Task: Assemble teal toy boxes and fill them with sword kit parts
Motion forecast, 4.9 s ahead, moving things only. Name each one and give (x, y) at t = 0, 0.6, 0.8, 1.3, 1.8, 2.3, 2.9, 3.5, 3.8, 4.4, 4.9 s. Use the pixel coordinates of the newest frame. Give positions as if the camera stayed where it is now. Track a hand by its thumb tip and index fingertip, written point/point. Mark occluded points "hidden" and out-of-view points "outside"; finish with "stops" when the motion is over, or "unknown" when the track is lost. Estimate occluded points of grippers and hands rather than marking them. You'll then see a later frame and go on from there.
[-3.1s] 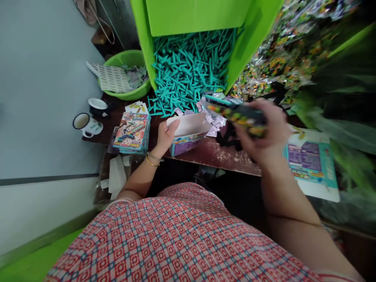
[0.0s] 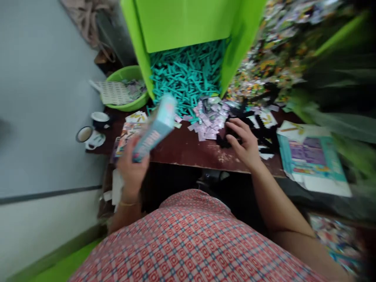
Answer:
teal toy box: (154, 129) (135, 133) stops
teal toy box: (311, 158) (316, 154) (310, 154) (216, 146) (193, 155) (182, 169) (182, 173) (184, 176) (183, 176) (201, 148) (204, 156)
left hand: (150, 153)/(138, 139) (146, 141)/(137, 134) (144, 141)/(137, 134) (210, 148)/(206, 143) (185, 146)/(175, 135) (170, 155)/(171, 148) (172, 159)/(176, 156) (169, 162)/(174, 164) (169, 163)/(172, 164) (171, 146)/(174, 136) (195, 162)/(193, 149)
right hand: (227, 138)/(225, 124) (288, 154)/(298, 154) (327, 152)/(326, 155) (211, 162)/(214, 149) (205, 154)/(207, 139) (192, 158)/(192, 164) (182, 155)/(178, 155) (186, 162)/(179, 160) (189, 167)/(183, 161) (192, 163)/(188, 150) (216, 155)/(220, 141)

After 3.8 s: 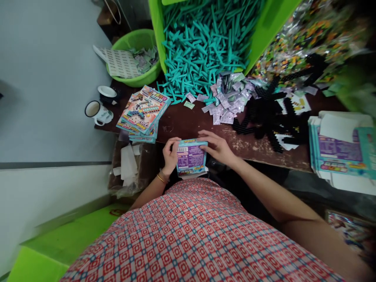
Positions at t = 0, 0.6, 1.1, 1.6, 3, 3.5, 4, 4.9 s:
teal toy box: (192, 157) (214, 130) (213, 140) (191, 132) (183, 129) (190, 125) stops
white instruction card: (337, 128) (337, 128) (337, 128) (337, 128) (340, 114) (334, 118) (339, 118) (353, 119)
left hand: (178, 144)/(181, 145) (183, 124)/(187, 113) (205, 145)/(205, 132) (209, 138)/(210, 131) (188, 132)/(189, 128) (201, 132)/(202, 128) (203, 135)/(205, 130) (200, 130)/(201, 127)
right hand: (200, 149)/(193, 143) (202, 146)/(200, 132) (229, 140)/(236, 124) (232, 142)/(239, 129) (334, 109)/(346, 109) (326, 126)/(343, 123) unknown

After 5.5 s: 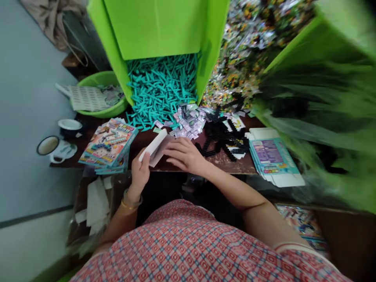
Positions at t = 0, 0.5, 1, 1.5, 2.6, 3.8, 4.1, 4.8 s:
teal toy box: (157, 148) (150, 143) (150, 143) (150, 143) (150, 143) (172, 156) (173, 156) (173, 146)
bundle of sword kit parts: hidden hidden (217, 112) (192, 137) (169, 141) (184, 134) (175, 143) (170, 149)
left hand: (152, 151)/(156, 148) (180, 153)/(173, 139) (197, 130)/(202, 134) (187, 134)/(190, 131) (168, 134)/(168, 137) (153, 136)/(159, 146) (157, 135)/(163, 148) (159, 147)/(159, 142)
right hand: (168, 155)/(162, 149) (248, 103)/(249, 100) (221, 116)/(218, 111) (251, 100)/(251, 107) (180, 132)/(176, 133) (191, 144)/(184, 125) (180, 150)/(163, 134) (175, 152)/(168, 137)

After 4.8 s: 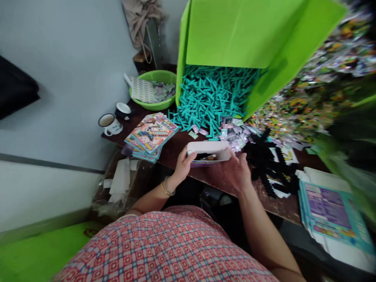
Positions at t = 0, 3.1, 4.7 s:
teal toy box: (207, 154) (151, 126) (151, 126)
teal toy box: (332, 218) (332, 218) (348, 214)
right hand: (212, 162)/(208, 145) (213, 159)/(214, 147) (304, 203)/(311, 209)

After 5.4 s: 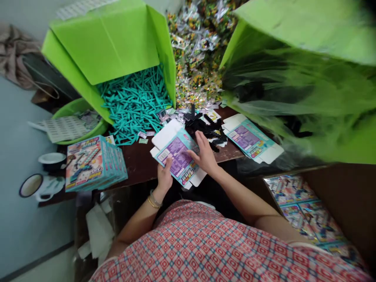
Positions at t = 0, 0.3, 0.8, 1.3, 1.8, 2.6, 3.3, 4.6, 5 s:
teal toy box: (179, 155) (167, 163) (159, 181) (159, 184) (158, 188) (156, 158) (143, 163) (147, 158) (147, 158)
black plastic sword piece: hidden hidden hidden hidden hidden hidden (193, 152) (197, 141) (181, 155)
left hand: (170, 155)/(170, 150) (158, 159)/(142, 149) (148, 170)/(149, 167) (146, 169)/(147, 157) (141, 176)/(150, 171) (129, 169)/(127, 159) (157, 166)/(159, 158) (178, 163)/(171, 149) (180, 155)/(178, 157)
right hand: (181, 156)/(184, 141) (172, 156)/(171, 158) (164, 164)/(164, 166) (153, 165)/(152, 166) (161, 175)/(152, 171) (151, 173)/(146, 158) (167, 165)/(164, 154) (201, 147)/(195, 144) (208, 114)/(214, 110)

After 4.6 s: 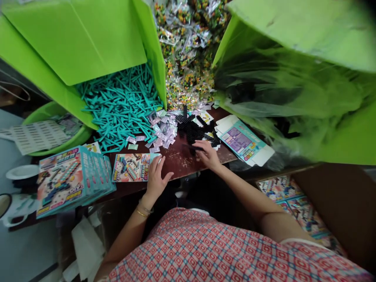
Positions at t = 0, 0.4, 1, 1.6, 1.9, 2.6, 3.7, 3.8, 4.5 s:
black plastic sword piece: (191, 148) (174, 164) (177, 166) (181, 172) (191, 177) (180, 176) hidden hidden hidden
black plastic sword piece: hidden hidden hidden (197, 158) (190, 157) (184, 156) hidden hidden hidden
white instruction card: hidden hidden hidden (210, 146) (214, 147) (213, 153) (180, 162) (178, 162) (175, 152)
left hand: (171, 172)/(164, 157) (173, 163)/(171, 164) (176, 172)/(177, 174) (179, 176)/(179, 177) (190, 180)/(190, 176) (180, 168)/(179, 166) (177, 163)/(178, 162) (176, 163)/(176, 161) (169, 183)/(164, 168)
right hand: (195, 153)/(189, 150) (201, 116)/(207, 112) (202, 123)/(203, 121) (203, 143)/(199, 139) (190, 157)/(190, 153) (208, 166)/(208, 155) (187, 166)/(187, 157) (183, 164)/(184, 156) (175, 153)/(176, 150)

